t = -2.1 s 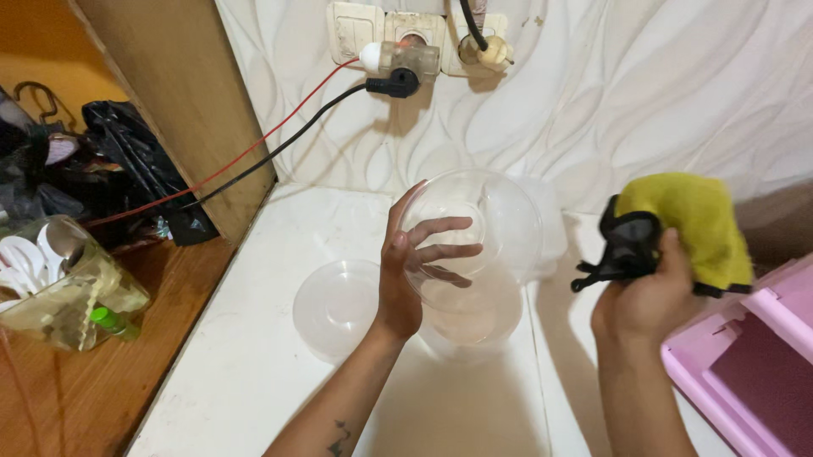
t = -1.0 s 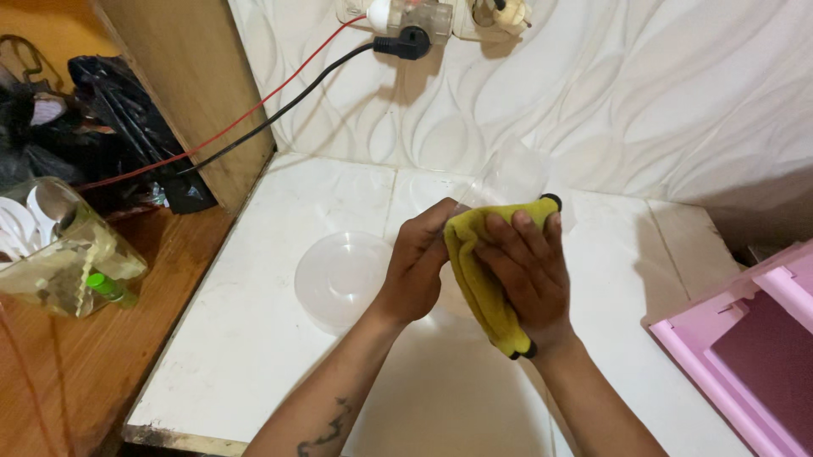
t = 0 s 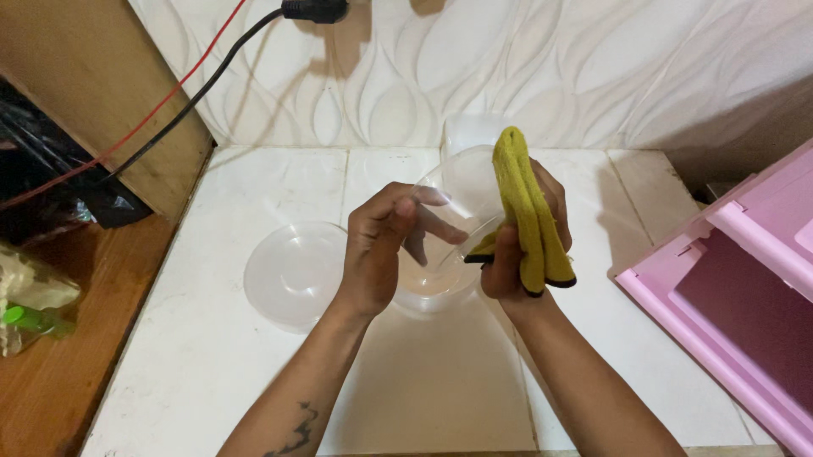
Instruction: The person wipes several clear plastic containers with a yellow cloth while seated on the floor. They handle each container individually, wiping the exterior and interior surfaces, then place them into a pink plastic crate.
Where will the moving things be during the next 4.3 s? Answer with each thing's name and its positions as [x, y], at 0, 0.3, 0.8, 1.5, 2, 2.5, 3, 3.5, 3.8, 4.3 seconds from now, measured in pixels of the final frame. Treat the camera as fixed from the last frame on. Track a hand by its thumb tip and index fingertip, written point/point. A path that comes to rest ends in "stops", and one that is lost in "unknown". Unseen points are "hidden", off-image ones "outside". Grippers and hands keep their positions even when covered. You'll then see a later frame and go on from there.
yellow cloth with black trim: [525, 216] [462, 242] [546, 200] [547, 200] [467, 228] [467, 228] [497, 216] [451, 230] [493, 216] [452, 237]
clear round plastic bowl: [467, 209] [477, 201] [467, 201] [459, 207] [435, 162] [436, 173] [451, 204] [420, 149] [449, 186] [426, 151]
left hand: [405, 196]/[441, 203] [431, 203]/[457, 202] [411, 182]/[452, 179] [402, 185]/[442, 176] [400, 175]/[412, 141] [418, 189]/[416, 144] [427, 205]/[435, 162] [372, 170]/[383, 129] [424, 198]/[431, 156] [380, 173]/[390, 130]
right hand: [506, 225]/[517, 164] [440, 234]/[443, 208] [526, 210]/[537, 157] [531, 210]/[531, 159] [429, 260]/[452, 192] [437, 261]/[478, 197] [477, 236]/[504, 171] [429, 261]/[445, 198] [468, 233]/[482, 174] [425, 263]/[445, 200]

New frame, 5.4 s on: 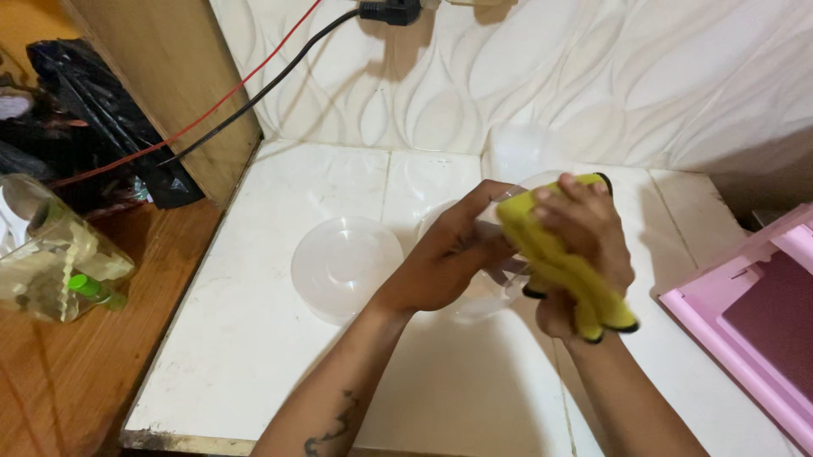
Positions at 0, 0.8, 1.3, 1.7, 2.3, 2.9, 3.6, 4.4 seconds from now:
yellow cloth with black trim: [561, 251] [577, 213] [551, 223] [503, 226] [480, 327] [505, 277] [534, 226] [523, 242]
clear round plastic bowl: [533, 231] [513, 175] [472, 143] [495, 207] [379, 259] [429, 346] [462, 327] [462, 327]
clear round plastic lid: [347, 264] [347, 264] [347, 264] [347, 264] [347, 264] [347, 264] [343, 271] [536, 207]
left hand: [511, 241]/[521, 200] [484, 215]/[484, 161] [500, 207]/[503, 153] [461, 197]/[495, 159] [368, 307]/[389, 270] [417, 422]/[446, 398] [368, 313]/[369, 303] [482, 196]/[496, 191]
right hand: [555, 263]/[545, 209] [585, 207]/[557, 173] [590, 205]/[551, 184] [484, 251]/[490, 196] [468, 318]/[456, 313] [499, 276]/[501, 279] [540, 218]/[518, 202] [486, 264]/[480, 226]

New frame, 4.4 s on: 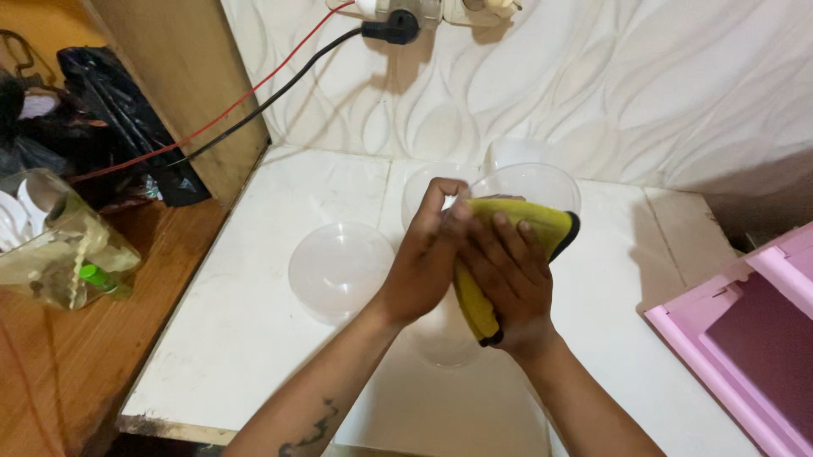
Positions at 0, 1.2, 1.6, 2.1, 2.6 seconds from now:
yellow cloth with black trim: [506, 251] [498, 246] [493, 258] [489, 256] [503, 242]
clear round plastic lid: [518, 218] [497, 231] stops
left hand: [467, 206]/[483, 203] [440, 211]/[483, 183] [442, 212]/[487, 186] [435, 207]/[479, 181] [442, 209]/[482, 184]
right hand: [471, 271]/[465, 234] [471, 268]/[485, 212] [462, 276]/[462, 226] [463, 273]/[458, 220] [474, 261]/[474, 208]

